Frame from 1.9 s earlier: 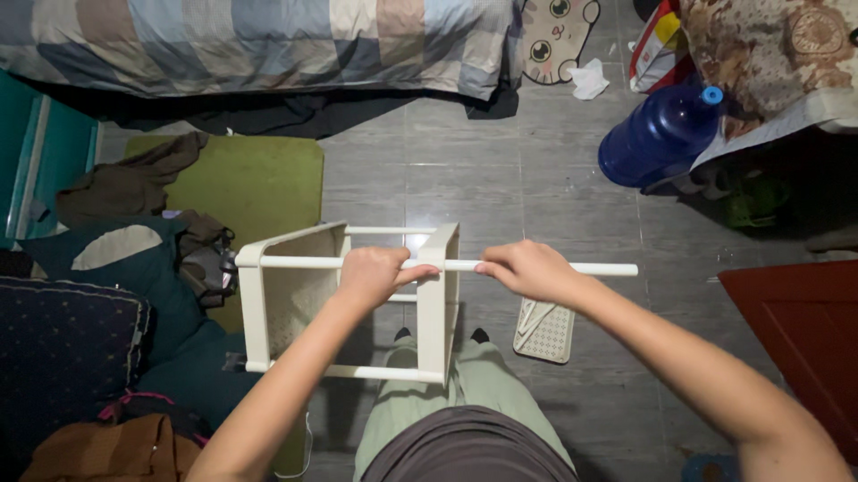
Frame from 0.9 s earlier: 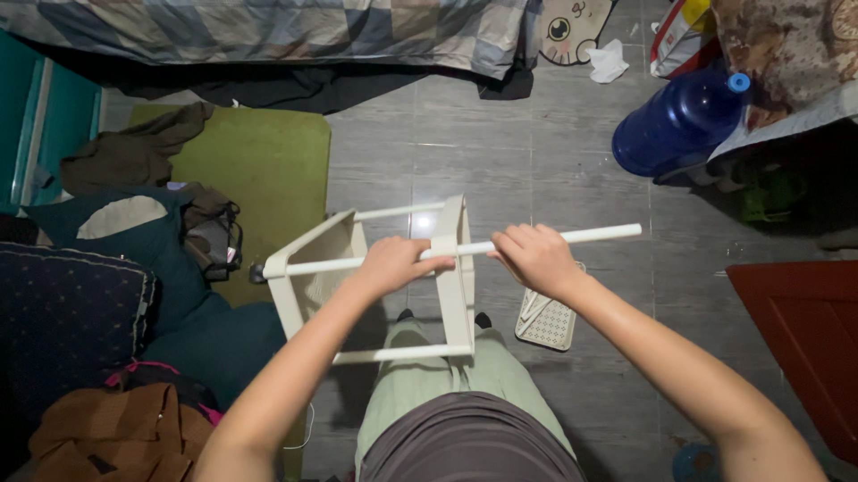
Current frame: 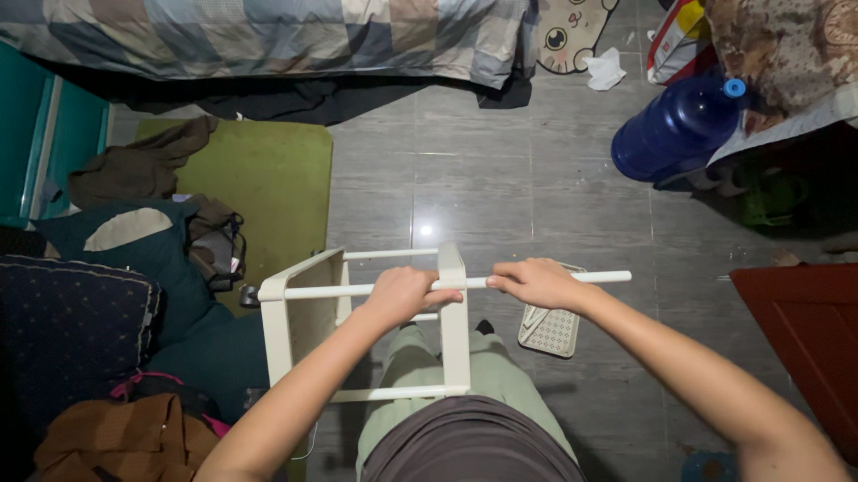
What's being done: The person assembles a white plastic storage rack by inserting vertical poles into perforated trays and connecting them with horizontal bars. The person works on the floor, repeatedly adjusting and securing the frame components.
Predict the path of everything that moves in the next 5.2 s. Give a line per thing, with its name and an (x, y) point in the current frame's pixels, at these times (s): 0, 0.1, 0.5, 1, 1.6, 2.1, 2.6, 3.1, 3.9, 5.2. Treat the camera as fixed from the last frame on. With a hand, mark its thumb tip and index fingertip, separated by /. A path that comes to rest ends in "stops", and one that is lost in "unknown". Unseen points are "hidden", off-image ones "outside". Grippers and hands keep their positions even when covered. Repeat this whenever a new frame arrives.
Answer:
white plastic storage rack: (365, 321) (365, 320) (375, 277) (372, 289) (364, 277) (378, 277) (364, 292) (352, 299) (352, 265) (355, 280)
white plastic pole: (550, 280) (547, 277) (537, 236) (533, 235) (530, 253) (531, 237) (528, 241) (522, 248) (517, 248) (523, 260)
left hand: (461, 301)/(438, 291) (460, 298)/(437, 290) (456, 270)/(425, 272) (453, 261)/(420, 257) (453, 270)/(428, 257) (450, 282)/(416, 274) (457, 276)/(434, 264) (447, 279)/(423, 260) (447, 278)/(415, 265) (448, 285)/(415, 268)
right hand: (490, 283)/(503, 289) (488, 279)/(500, 285) (482, 255)/(493, 247) (478, 243)/(495, 240) (473, 248)/(488, 261) (481, 253)/(482, 242) (478, 255)/(485, 247) (465, 258)/(483, 254) (463, 259)/(476, 251) (463, 255)/(487, 273)

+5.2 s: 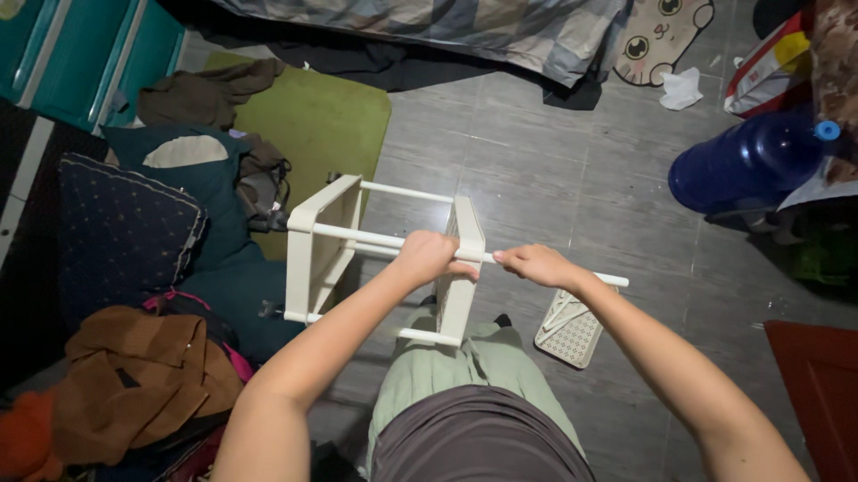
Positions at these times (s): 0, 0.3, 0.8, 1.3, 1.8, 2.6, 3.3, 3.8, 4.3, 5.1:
white plastic storage rack: (383, 260) (385, 245) (395, 259) (376, 289) (369, 303) (378, 262) (374, 244) (390, 256) stops
white plastic pole: (555, 269) (552, 267) (557, 255) (542, 263) (534, 265) (552, 241) (543, 265) (555, 254) (545, 255) (553, 258)
left hand: (476, 281)/(445, 258) (470, 284)/(444, 255) (466, 285)/(442, 265) (460, 295)/(438, 274) (456, 302)/(426, 282) (471, 279)/(438, 259) (460, 287)/(432, 269) (476, 283)/(446, 263) (471, 289)/(447, 268) (472, 283)/(444, 260)
right hand: (496, 254)/(515, 276) (495, 266)/(508, 267) (497, 263)/(504, 252) (487, 269)/(502, 264) (481, 272)/(492, 270) (513, 252)/(537, 245) (505, 265)/(528, 271) (485, 265)/(499, 258) (476, 267)/(484, 260) (486, 260)/(501, 260)

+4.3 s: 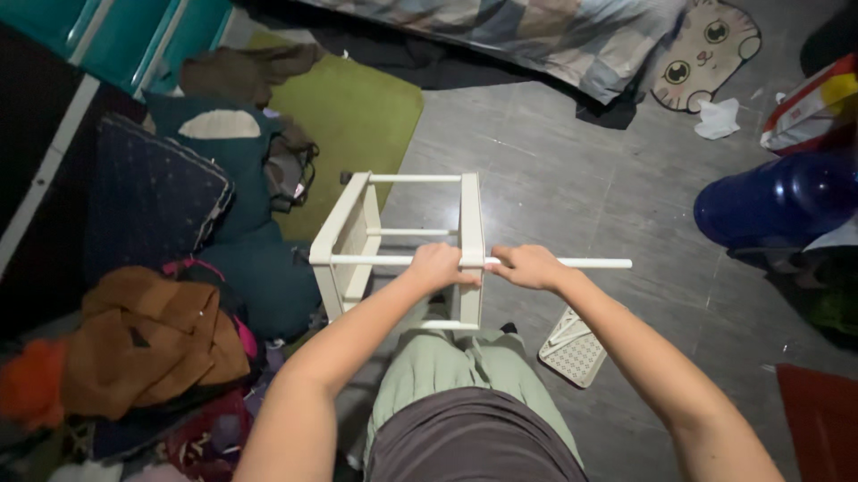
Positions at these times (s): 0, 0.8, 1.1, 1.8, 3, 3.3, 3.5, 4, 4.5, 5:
white plastic storage rack: (398, 250) (404, 247) (413, 228) (410, 238) (412, 216) (413, 231) (412, 219) (409, 227) (403, 240) (393, 224)
white plastic pole: (558, 262) (565, 266) (563, 254) (576, 248) (581, 263) (584, 242) (584, 255) (576, 263) (561, 239) (572, 229)
left hand: (480, 289)/(457, 266) (481, 284)/(456, 258) (480, 273)/(455, 249) (490, 273)/(460, 246) (489, 271)/(466, 245) (495, 267)/(467, 241) (492, 268)/(468, 243) (489, 270)/(465, 247) (472, 253)/(451, 212) (465, 247)/(435, 207)
right hand: (488, 268)/(496, 262) (499, 261)/(513, 263) (499, 261)/(505, 247) (537, 252)/(558, 249) (512, 259)/(519, 247) (518, 247)/(525, 240) (514, 250)/(530, 247) (508, 254)/(523, 256) (491, 233)/(506, 229) (498, 214)/(517, 214)

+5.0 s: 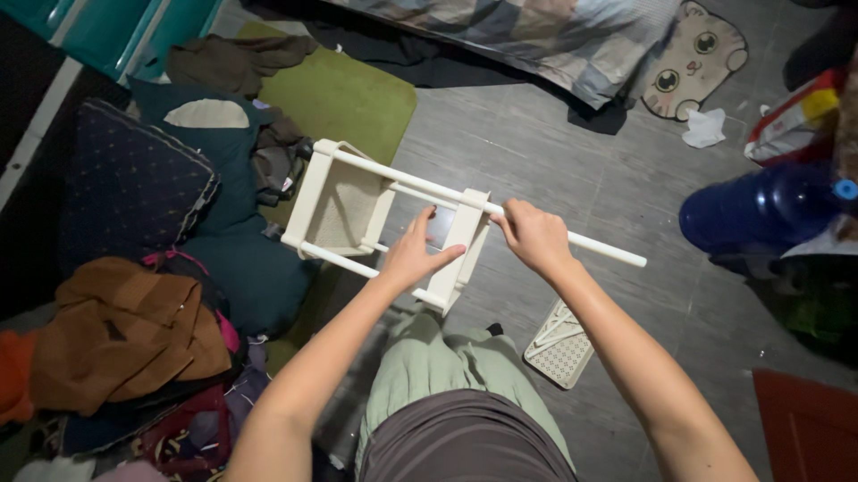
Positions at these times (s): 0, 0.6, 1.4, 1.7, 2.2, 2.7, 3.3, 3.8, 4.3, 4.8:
white plastic storage rack: (386, 225) (382, 216) (349, 221) (358, 210) (375, 215) (381, 209) (381, 239) (393, 198) (364, 219) (387, 152)
white plastic pole: (566, 236) (542, 245) (535, 262) (523, 273) (566, 253) (541, 310) (577, 269) (537, 308) (549, 264) (505, 314)
left hand: (458, 250)/(429, 209) (412, 177)/(431, 197) (427, 191)/(446, 201) (435, 197)/(453, 210) (443, 183)/(460, 200) (457, 208)/(463, 232) (456, 198)/(474, 218) (450, 210)/(457, 233) (424, 193)/(434, 213) (437, 188)/(439, 215)
right hand: (493, 218)/(512, 219) (471, 237)/(477, 218) (492, 238)/(501, 251) (495, 242)/(507, 274) (523, 245)/(536, 241) (513, 278)/(516, 307) (537, 257)/(551, 262) (512, 285)/(514, 302) (564, 282)/(574, 266) (528, 333)/(517, 350)

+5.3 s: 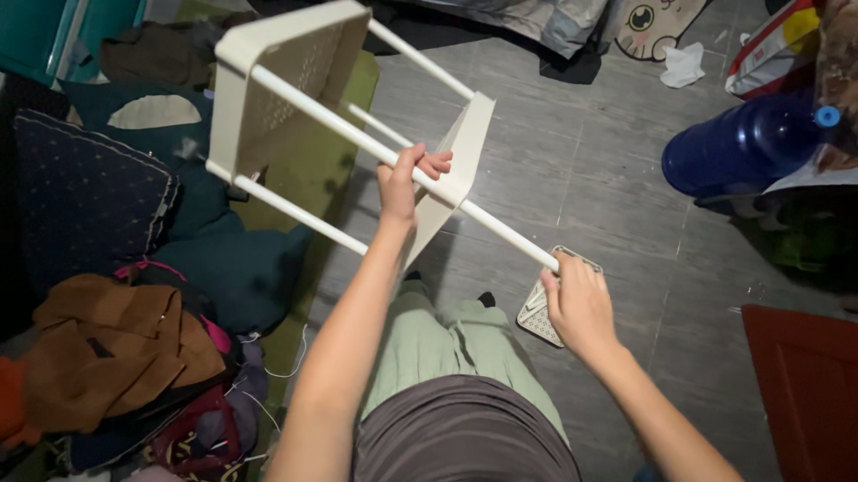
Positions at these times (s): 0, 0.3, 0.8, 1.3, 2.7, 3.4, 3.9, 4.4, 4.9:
white plastic storage rack: (349, 134) (349, 131) (385, 135) (358, 212) (407, 127) (389, 187) (394, 163) (408, 163) (389, 159)
white plastic pole: (527, 246) (508, 271) (507, 278) (550, 256) (537, 269) (573, 265) (543, 287) (542, 296) (545, 294)
left hand: (417, 148)/(429, 176) (421, 158)/(431, 185) (437, 169)/(444, 194) (430, 186)/(443, 204) (464, 160)/(471, 186) (455, 182)/(470, 199) (461, 188)/(472, 207) stops
right hand: (547, 272)/(552, 263) (522, 282)/(520, 299) (520, 274)/(515, 289) (484, 233)/(500, 242) (492, 223)/(491, 232) (506, 239)/(523, 234) (499, 239)/(500, 258) (501, 251)/(505, 264) (504, 252)/(503, 251)

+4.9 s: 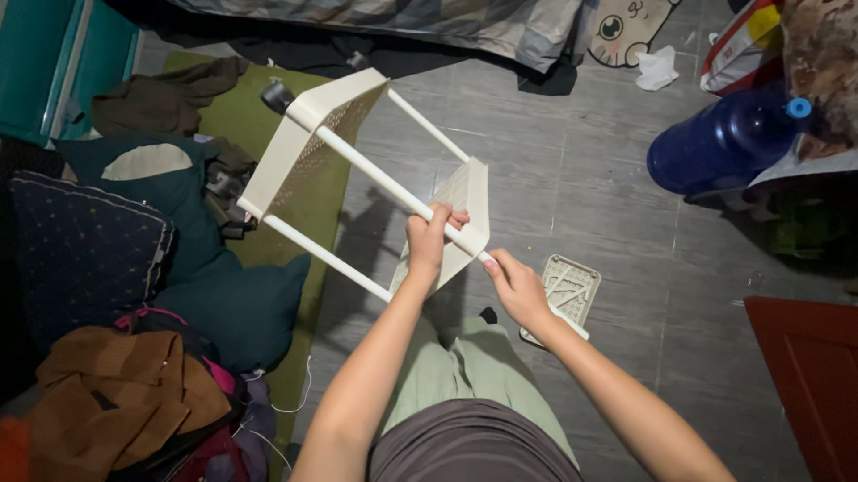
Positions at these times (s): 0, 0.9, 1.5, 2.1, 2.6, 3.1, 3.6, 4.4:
white plastic storage rack: (366, 187) (414, 172) (376, 178) (364, 178) (336, 165) (374, 154) (418, 149) (473, 126)
white plastic pole: (534, 296) (520, 336) (516, 278) (503, 271) (502, 265) (478, 304) (469, 332) (435, 346)
left hand: (445, 207)/(456, 224) (449, 215)/(459, 231) (405, 200)/(417, 212) (385, 194)/(396, 207) (389, 188)/(403, 198) (391, 189)/(399, 206) (391, 190)/(395, 209) (382, 169)/(383, 194)
right hand: (489, 261)/(488, 259) (487, 273)/(479, 292) (569, 283)/(568, 279) (542, 291)/(540, 283) (521, 276)/(532, 281) (499, 307)/(508, 342) (484, 336)/(504, 371) (440, 349)/(468, 397)

